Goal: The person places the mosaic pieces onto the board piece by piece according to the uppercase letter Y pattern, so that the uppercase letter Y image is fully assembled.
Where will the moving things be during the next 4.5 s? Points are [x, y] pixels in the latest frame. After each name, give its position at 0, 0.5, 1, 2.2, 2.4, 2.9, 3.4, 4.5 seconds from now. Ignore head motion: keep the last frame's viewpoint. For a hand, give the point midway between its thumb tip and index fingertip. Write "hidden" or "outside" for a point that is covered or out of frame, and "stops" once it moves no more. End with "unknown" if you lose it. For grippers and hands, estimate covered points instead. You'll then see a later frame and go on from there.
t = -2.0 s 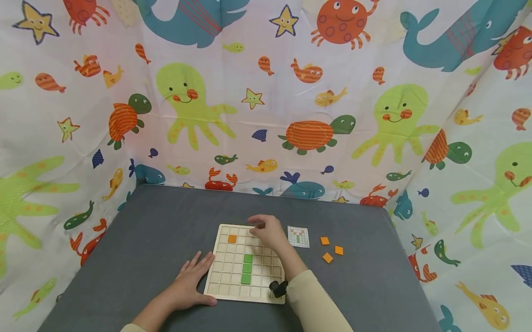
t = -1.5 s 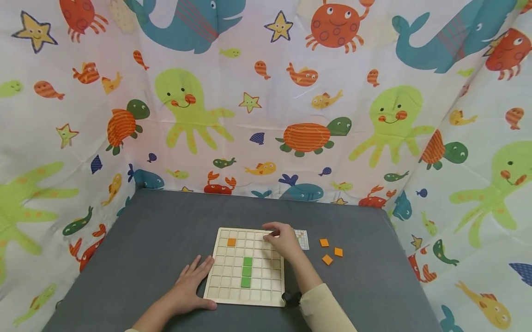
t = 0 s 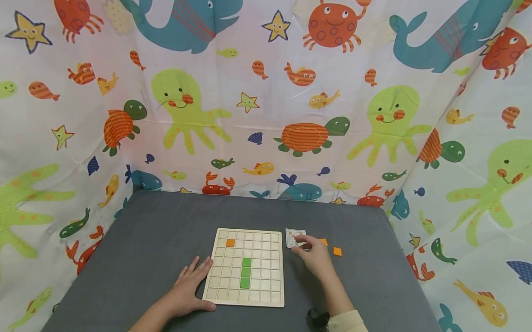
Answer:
orange square mosaic tile: [338, 251] hidden hidden [337, 249] [334, 244] [320, 240] [306, 236] [280, 235]
right hand: [295, 241] [311, 243] [329, 244] [338, 248] [334, 244] [320, 239] [305, 236] [280, 235]

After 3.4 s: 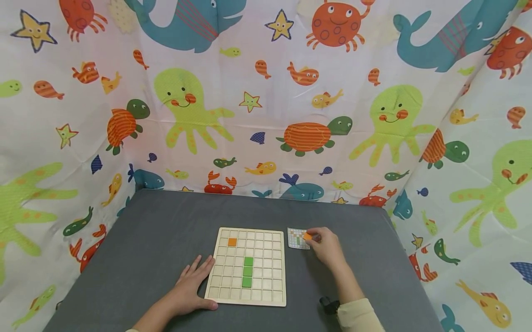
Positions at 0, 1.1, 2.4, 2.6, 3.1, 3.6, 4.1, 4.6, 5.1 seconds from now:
orange square mosaic tile: [308, 236] [282, 234] [248, 243] [245, 245] [240, 250] stops
right hand: [307, 236] [282, 235] [249, 242] [245, 244] [242, 249] [240, 251] [242, 250] [248, 244] [271, 240]

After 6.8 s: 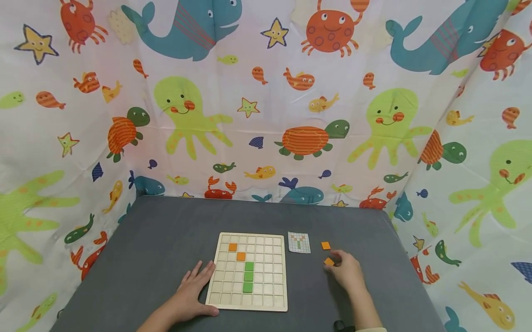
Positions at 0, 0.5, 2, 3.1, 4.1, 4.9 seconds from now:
orange square mosaic tile: [329, 262] [328, 262] [295, 251] [265, 253] [259, 257] [259, 257]
right hand: [329, 258] [330, 263] [296, 251] [267, 252] [261, 253] [285, 241]

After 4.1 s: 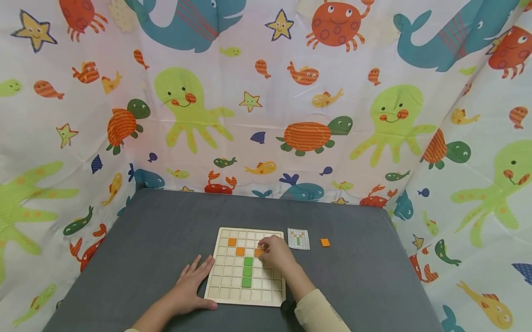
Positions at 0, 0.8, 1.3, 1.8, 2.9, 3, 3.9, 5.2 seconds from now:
orange square mosaic tile: [325, 243] [325, 243] [325, 243] [325, 243] [324, 245] [323, 243] [303, 240] [271, 243]
right hand: [261, 249] [285, 237] [302, 236] [317, 236] [324, 244] [323, 242] [303, 240] [271, 242]

